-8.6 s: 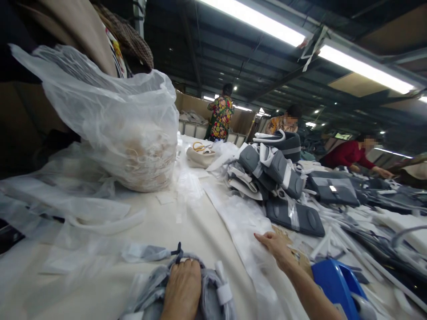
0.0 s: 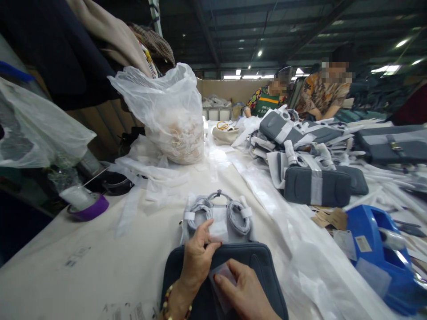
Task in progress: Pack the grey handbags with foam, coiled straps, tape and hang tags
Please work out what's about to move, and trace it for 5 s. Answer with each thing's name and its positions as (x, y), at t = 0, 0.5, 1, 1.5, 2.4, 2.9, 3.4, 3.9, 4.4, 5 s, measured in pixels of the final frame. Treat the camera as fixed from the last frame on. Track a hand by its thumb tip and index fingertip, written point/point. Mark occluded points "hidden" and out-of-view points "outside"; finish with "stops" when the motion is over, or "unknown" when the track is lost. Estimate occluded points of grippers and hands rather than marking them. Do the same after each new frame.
white foam strip: (219, 233) (221, 251) (218, 252) (218, 259) (218, 272) (219, 274) (221, 290) (221, 306) (218, 317) (216, 315)
left hand: (216, 241)/(214, 222) (212, 256)/(217, 240) (203, 263)/(211, 246) (200, 265)/(212, 244) (204, 266)/(217, 264) (219, 282)/(224, 258) (224, 312)/(224, 265) outside/(224, 267) outside/(223, 266) outside/(223, 266)
right hand: (220, 277)/(225, 285) (240, 260)/(230, 248) (232, 258)/(218, 258) (226, 275)/(216, 282) outside outside outside outside outside outside

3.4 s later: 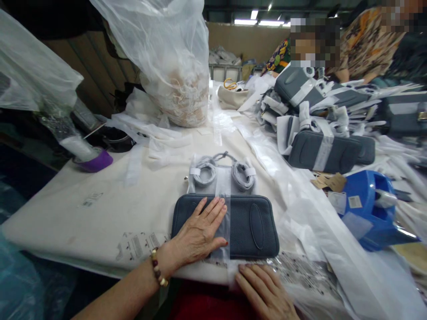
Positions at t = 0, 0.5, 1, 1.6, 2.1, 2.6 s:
white foam strip: (223, 227) (223, 236) (222, 243) (219, 241) (221, 222) (223, 211)
left hand: (226, 241)/(228, 210) (226, 256)/(226, 212) (229, 258)/(226, 211) (230, 256)/(226, 211) (228, 250)/(227, 211) (217, 243)/(224, 219)
right hand: (254, 298)/(237, 279) (237, 311)/(221, 294) (223, 319)/(212, 312) (217, 318)/outside (230, 255)/(220, 257) (225, 213)/(224, 222)

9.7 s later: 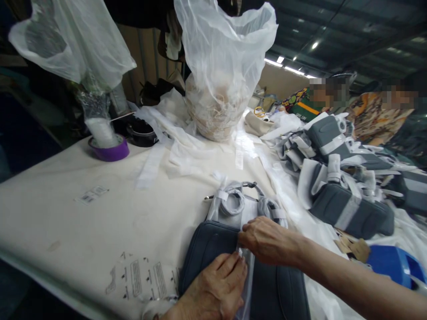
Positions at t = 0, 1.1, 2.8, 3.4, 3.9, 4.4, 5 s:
left hand: (249, 297)/(249, 270) (238, 302)/(245, 305) (224, 198)/(221, 199) (223, 210)/(217, 209) (262, 209)/(261, 201) (288, 211)/(272, 211) (281, 213)/(273, 214)
right hand: (251, 243)/(248, 248) (246, 294)/(234, 270) (215, 178)/(217, 175) (215, 176)/(218, 172) (272, 185)/(274, 192) (268, 193)/(269, 196) (269, 195)/(268, 195)

